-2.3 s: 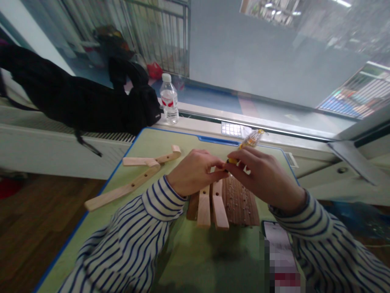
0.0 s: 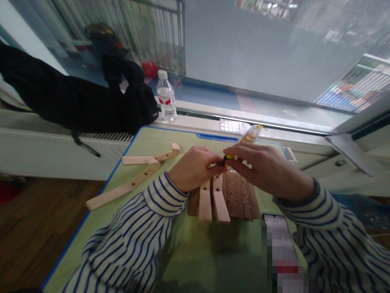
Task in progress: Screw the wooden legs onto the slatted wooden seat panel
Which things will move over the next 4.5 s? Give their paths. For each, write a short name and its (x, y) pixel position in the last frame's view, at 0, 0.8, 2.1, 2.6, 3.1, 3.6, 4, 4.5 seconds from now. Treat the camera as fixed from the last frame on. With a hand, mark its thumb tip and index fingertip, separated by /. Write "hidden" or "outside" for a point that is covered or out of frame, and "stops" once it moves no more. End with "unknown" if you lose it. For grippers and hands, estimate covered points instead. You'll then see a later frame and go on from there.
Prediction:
right hand: (231, 164)/(224, 158) (228, 167)/(223, 154) (226, 168)/(219, 157) (229, 169)/(221, 158) (228, 167)/(222, 154) (227, 169)/(220, 148) (230, 167)/(221, 155) (229, 168)/(223, 156)

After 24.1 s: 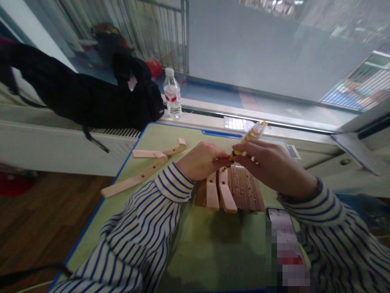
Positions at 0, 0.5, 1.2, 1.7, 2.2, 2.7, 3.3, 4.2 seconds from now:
left hand: (232, 163)/(232, 165) (233, 165)/(232, 164) (233, 165)/(232, 163) (232, 164)/(232, 163) (231, 163)/(232, 164) (232, 164)/(233, 163) (224, 156)/(229, 145) (227, 155)/(229, 160)

